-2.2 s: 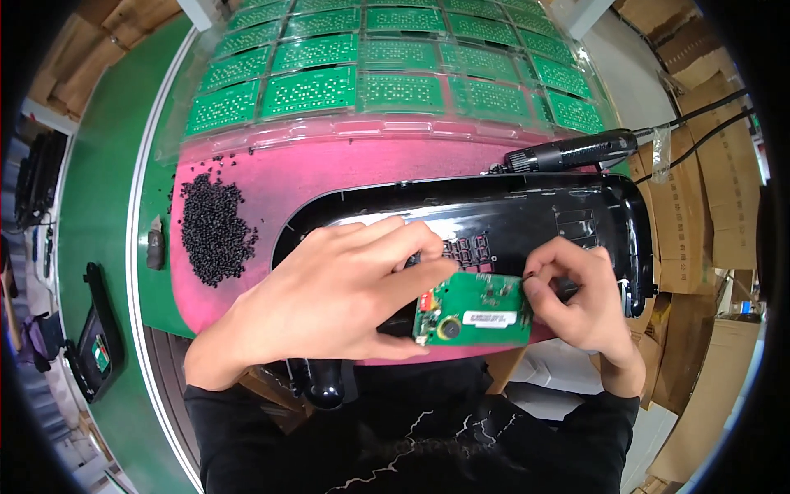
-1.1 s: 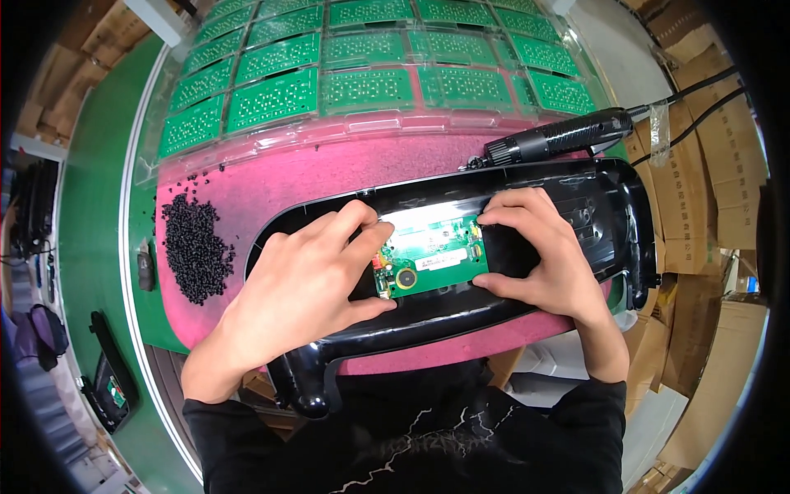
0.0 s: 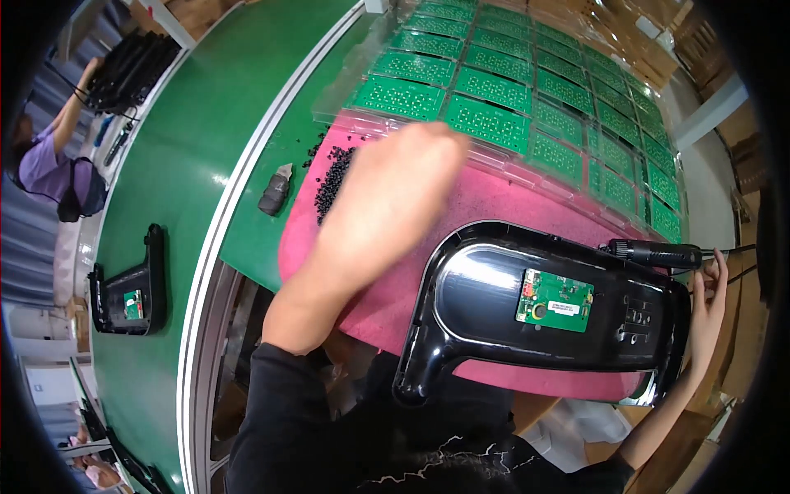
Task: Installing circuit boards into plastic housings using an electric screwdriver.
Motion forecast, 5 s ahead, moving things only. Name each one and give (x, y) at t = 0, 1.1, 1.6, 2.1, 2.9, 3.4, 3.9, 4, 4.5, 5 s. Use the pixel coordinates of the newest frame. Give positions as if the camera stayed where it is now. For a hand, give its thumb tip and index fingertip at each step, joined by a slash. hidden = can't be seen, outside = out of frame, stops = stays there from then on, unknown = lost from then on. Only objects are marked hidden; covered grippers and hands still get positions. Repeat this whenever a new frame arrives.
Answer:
black electric screwdriver: (654, 254) (696, 304) (678, 336) (694, 325) (696, 295) (680, 338) (674, 338) (674, 341) (674, 334) (672, 299)
left hand: (439, 177)/(446, 160) (544, 265)/(547, 258) (543, 302)/(549, 283) (527, 285)/(543, 270) (485, 278)/(524, 286) (541, 311)/(568, 283) (543, 305)/(559, 281) (543, 309)/(559, 286) (547, 291)/(555, 272) (537, 250)/(534, 238)

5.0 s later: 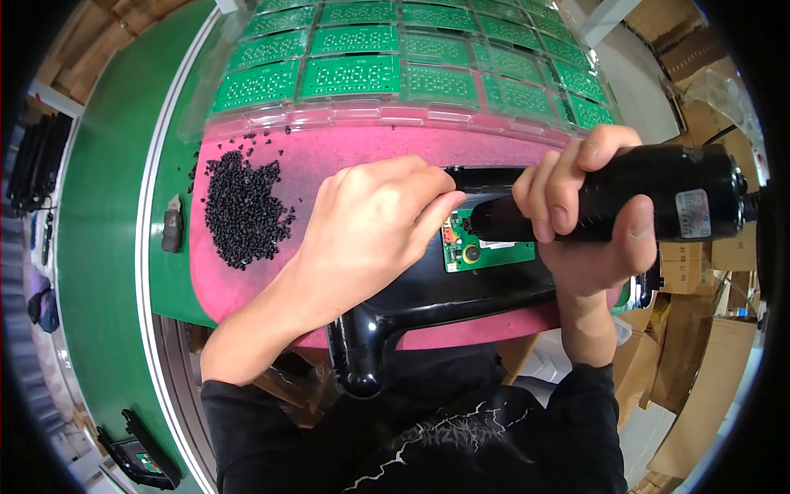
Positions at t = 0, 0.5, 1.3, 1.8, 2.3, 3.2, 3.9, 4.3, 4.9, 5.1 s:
black plastic housing: (481, 259) (481, 259) (481, 259) (481, 259) (481, 259) (481, 259) (504, 249) (489, 278) (393, 37) (184, 269)
green circuit board: (488, 243) (488, 243) (488, 243) (488, 243) (488, 243) (488, 243) (506, 241) (493, 269) (252, 227) hidden
black electric screwdriver: (611, 198) (590, 165) (630, 232) (619, 238) (604, 279) (676, 246) (654, 240) (617, 168) (600, 163) (600, 163)
left hand: (444, 200)/(436, 189) (446, 207)/(436, 197) (467, 234)/(465, 221) (458, 208)/(452, 196) (459, 225)/(455, 212) (453, 278)/(477, 209) (457, 216)/(459, 183) (427, 224)/(415, 207) (130, 289)/(117, 262) (74, 318)/(67, 305)
right hand: (666, 207)/(588, 150) (598, 186)/(532, 142) (734, 253)/(681, 186) (671, 284)/(595, 204) (600, 368)/(554, 243) (705, 283)/(659, 215) (669, 283)/(629, 207) (665, 169)/(643, 157) (695, 325)/(702, 330) (629, 323)/(632, 338)

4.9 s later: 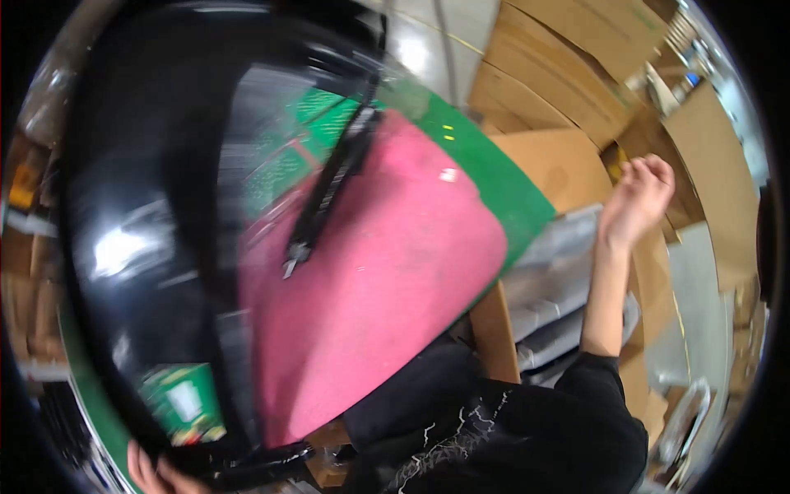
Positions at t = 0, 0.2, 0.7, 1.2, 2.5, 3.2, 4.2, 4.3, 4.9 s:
black plastic housing: (167, 247) (202, 438) (172, 448) (146, 456) outside stops
green circuit board: (183, 403) hidden hidden hidden outside stops
black plastic housing: hidden hidden hidden (571, 298) (394, 258) (358, 311) stops
green circuit board: hidden hidden hidden hidden (177, 254) (205, 347) (312, 324) (313, 318) (311, 314)
left hand: (156, 457)/(144, 448) outside/(149, 492) outside (119, 449)/(113, 440) (187, 263)/(171, 231) (227, 357)/(121, 287) (298, 373)/(264, 325) (298, 368)/(264, 321) (297, 364)/(262, 315)
right hand: (639, 162)/(653, 157) (594, 208)/(610, 215) (557, 302)/(571, 317) (534, 290)/(533, 297) (549, 275)/(545, 274) (344, 309)/(310, 242) (379, 322)/(339, 268) (375, 312)/(334, 263) (373, 306)/(332, 259)

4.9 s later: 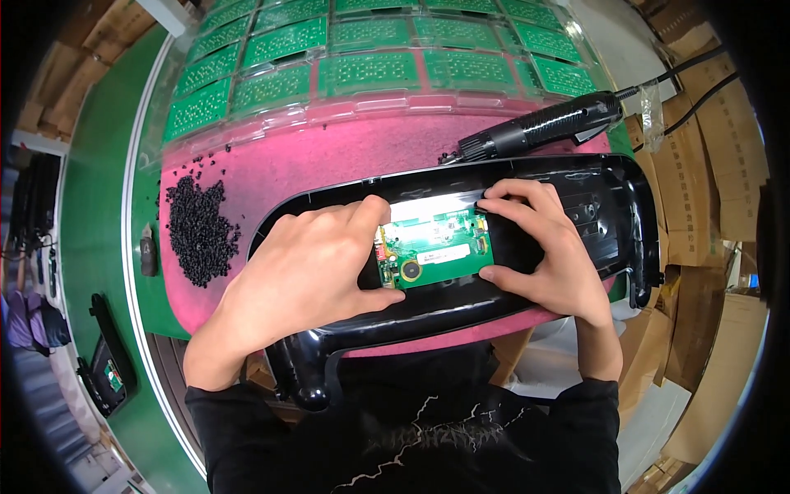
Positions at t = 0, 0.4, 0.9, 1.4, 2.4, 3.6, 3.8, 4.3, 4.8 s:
black electric screwdriver: (539, 127) (539, 127) (539, 127) (539, 127) (543, 54) (591, 275) (588, 292) (605, 291) (598, 304)
green circuit board: (436, 248) (431, 247) (429, 245) (409, 257) stops
left hand: (382, 290)/(376, 221) (379, 292)/(371, 220) (378, 292)/(374, 219) (370, 307)/(359, 226) (215, 166)/(215, 158) (385, 240)/(382, 207) (384, 239)/(381, 208) (384, 244)/(382, 211) (368, 235)/(374, 200)
right hand: (493, 271)/(487, 206) (492, 271)/(485, 205) (492, 269)/(484, 204) (495, 277)/(494, 187) (574, 7)/outside unknown

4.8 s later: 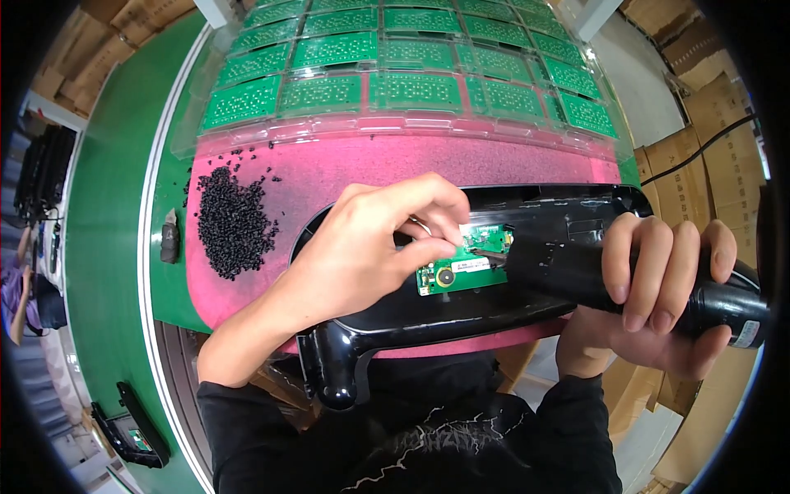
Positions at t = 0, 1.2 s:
black electric screwdriver: (632, 282) (643, 221)
left hand: (451, 245)/(461, 219) (387, 274)/(440, 256)
right hand: (712, 354)/(723, 264) (642, 240)/(607, 176)

